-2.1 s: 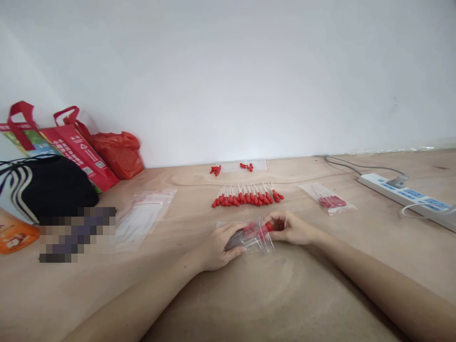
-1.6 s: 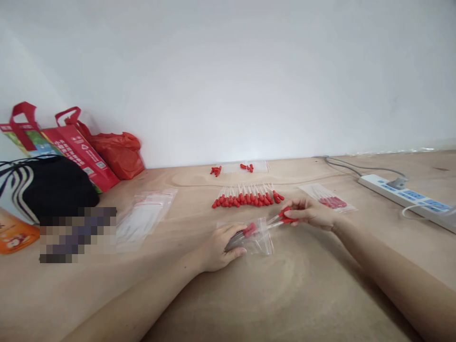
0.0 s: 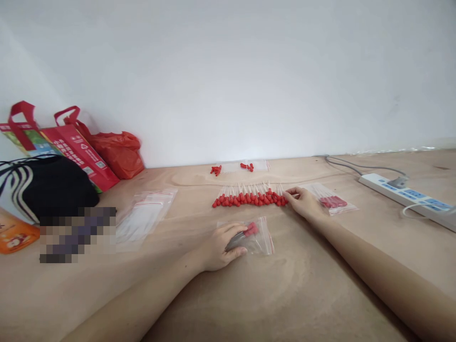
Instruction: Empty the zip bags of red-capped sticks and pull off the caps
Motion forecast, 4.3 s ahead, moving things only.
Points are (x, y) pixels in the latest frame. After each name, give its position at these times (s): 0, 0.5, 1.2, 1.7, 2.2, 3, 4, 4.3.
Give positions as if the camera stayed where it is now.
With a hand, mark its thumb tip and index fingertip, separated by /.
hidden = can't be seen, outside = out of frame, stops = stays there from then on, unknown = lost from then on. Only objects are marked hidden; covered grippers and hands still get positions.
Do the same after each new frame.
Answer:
bunch of red-capped sticks: (247, 232) (247, 232) (247, 232) (247, 232) (247, 232) (250, 239) (287, 208) (286, 182)

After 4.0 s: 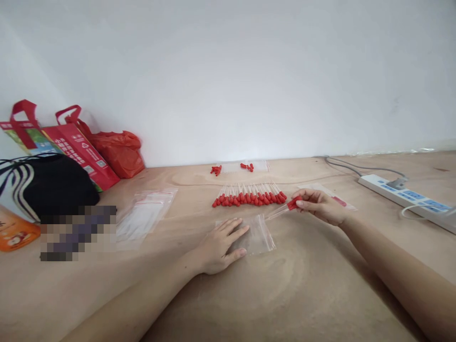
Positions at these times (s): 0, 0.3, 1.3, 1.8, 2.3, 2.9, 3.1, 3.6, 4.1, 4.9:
clear zip bag: (252, 236) (252, 236) (248, 233) (204, 210) (141, 225) (136, 235) stops
clear zip bag: (333, 198) (333, 198) (333, 198) (325, 199) (306, 212) (252, 245) (255, 240) (249, 237) stops
bunch of red-capped sticks: (286, 208) (286, 182) hidden hidden hidden hidden hidden hidden hidden hidden
left hand: (244, 254)/(250, 229) (245, 254)/(250, 232) (236, 231)/(237, 220) (194, 207)/(190, 207) (138, 217)/(130, 208) (244, 247)/(249, 235) (255, 257)/(261, 236) (251, 255)/(258, 231) (259, 231)/(269, 227) (259, 230)/(263, 236)
right hand: (297, 203)/(294, 201) (293, 187)/(292, 181) (297, 191)/(296, 190) (319, 197)/(330, 200) unknown

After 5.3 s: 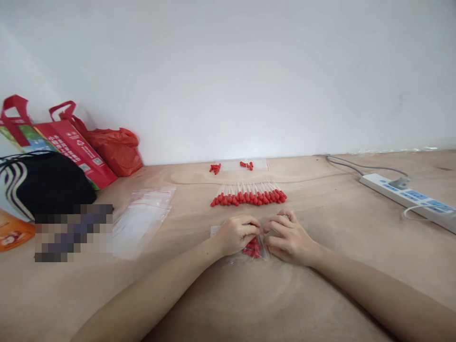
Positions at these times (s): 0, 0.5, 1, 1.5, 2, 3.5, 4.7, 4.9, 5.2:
clear zip bag: (247, 246) (247, 248) (246, 247) (241, 241) (240, 239) (242, 236) stops
bunch of red-capped sticks: hidden hidden hidden hidden (242, 244) (281, 197) (245, 194) hidden hidden
left hand: (258, 232)/(262, 237) (261, 236)/(257, 240) (259, 237)/(253, 242) (251, 234)/(256, 229) (228, 245)/(238, 231) (232, 242)/(239, 228) stops
right hand: (266, 242)/(267, 244) (269, 237)/(271, 245) (267, 238)/(269, 246) (262, 259)/(260, 253) (266, 256)/(250, 240) (295, 198)/(297, 193) (236, 197)/(240, 192) (260, 211)/(261, 213) (258, 235)/(259, 235)

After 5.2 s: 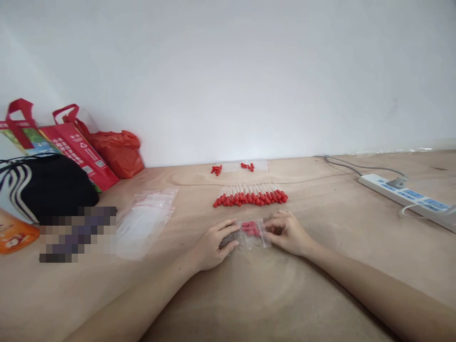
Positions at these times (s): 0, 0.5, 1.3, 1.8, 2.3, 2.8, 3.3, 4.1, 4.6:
bunch of red-capped sticks: (250, 232) (253, 236) (257, 232) (259, 233) (265, 232) (282, 210) (273, 190) hidden hidden
right hand: (262, 234)/(263, 234) (260, 241)/(266, 236) (264, 242)/(266, 232) (261, 235)/(263, 231) (269, 240)/(268, 230) (291, 207)/(288, 204) (274, 190)/(268, 190) (267, 230)/(269, 233) (255, 232)/(255, 228)

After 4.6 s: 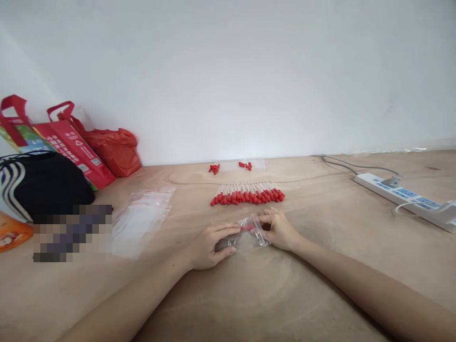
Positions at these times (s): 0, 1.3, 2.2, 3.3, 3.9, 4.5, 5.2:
clear zip bag: (244, 235) (228, 239) (146, 216) (126, 236) stops
red-capped stick: (245, 228) (260, 191) hidden hidden hidden hidden hidden
clear stick with removable red cap: hidden hidden hidden (216, 197) (220, 192) (228, 197) (247, 220)
red cap: hidden hidden hidden (212, 203) (217, 202) (221, 201) (239, 220)
left hand: (234, 250)/(243, 231) (216, 232)/(214, 224) (140, 212)/(128, 205) (237, 248)/(244, 225) (237, 200)/(238, 194) (217, 207)/(218, 202) (236, 226)/(242, 215)
right hand: (251, 230)/(251, 226) (259, 194)/(257, 192) (273, 222)/(268, 216) (267, 243)/(255, 218) unknown

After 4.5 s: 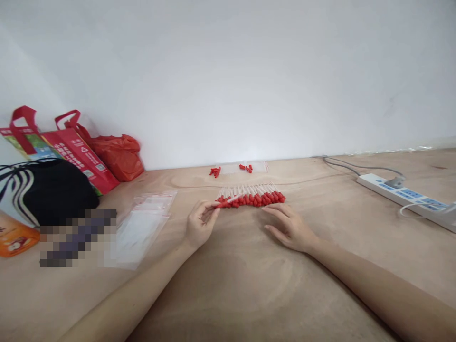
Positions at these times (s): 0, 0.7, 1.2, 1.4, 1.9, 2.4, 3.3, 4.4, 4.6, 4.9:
clear stick with removable red cap: (229, 200) (248, 223) (248, 229) (249, 227) (251, 231) (257, 227) (250, 212) (242, 212) (246, 213) (247, 217)
red cap: (222, 204) (240, 223) (244, 228) (241, 227) (243, 231) (233, 229) (212, 219) hidden hidden hidden
left hand: (218, 211)/(219, 205) (237, 229)/(243, 218) (243, 229)/(246, 228) (244, 229)/(247, 221) (243, 232)/(243, 233) (231, 229)/(235, 233) (217, 220)/(214, 218) (236, 198)/(231, 200) (224, 192)/(222, 197) (211, 212)/(211, 213)
right hand: (269, 228)/(262, 210) (255, 224)/(256, 225) (251, 229)/(245, 222) (252, 229)/(248, 228) (254, 230)/(252, 232) (263, 228)/(260, 230) (253, 222)/(250, 220) (254, 233)/(244, 224) (251, 236)/(242, 228) (254, 232)/(243, 223)

